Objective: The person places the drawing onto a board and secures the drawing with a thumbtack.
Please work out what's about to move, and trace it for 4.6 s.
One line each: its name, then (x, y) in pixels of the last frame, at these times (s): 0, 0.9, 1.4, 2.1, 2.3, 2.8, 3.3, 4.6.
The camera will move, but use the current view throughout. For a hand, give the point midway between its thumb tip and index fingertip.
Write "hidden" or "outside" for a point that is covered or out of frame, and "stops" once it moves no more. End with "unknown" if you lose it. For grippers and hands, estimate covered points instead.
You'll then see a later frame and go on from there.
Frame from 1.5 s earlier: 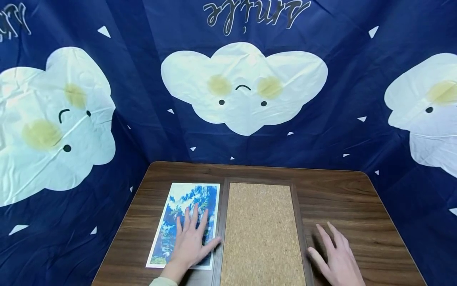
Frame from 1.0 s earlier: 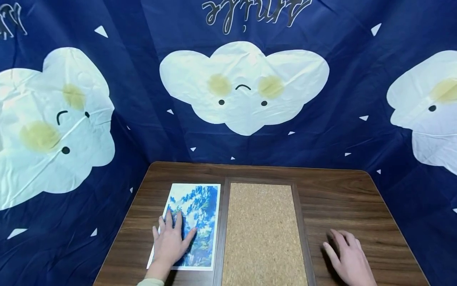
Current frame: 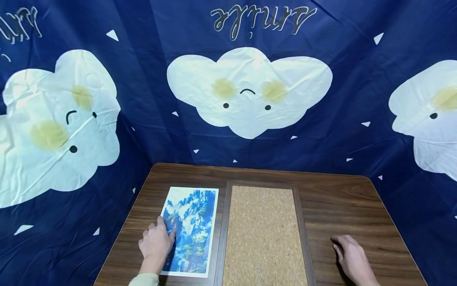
blue landscape drawing: (185, 230) (185, 230) (180, 225) (181, 222) (188, 224) (208, 230) (222, 235) (248, 236)
left hand: (160, 228) (149, 230) (142, 221) (144, 220) (150, 221) (173, 225) (190, 228) (215, 228)

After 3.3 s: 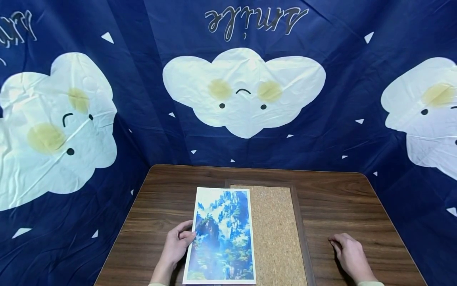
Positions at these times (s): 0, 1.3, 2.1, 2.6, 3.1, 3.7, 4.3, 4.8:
blue landscape drawing: (221, 234) (247, 235) (256, 234) (260, 235) stops
left hand: (189, 229) (214, 227) (222, 225) (226, 226) stops
right hand: (326, 243) (325, 242) (325, 243) (323, 239) (311, 227) (294, 217) (277, 208) (268, 204)

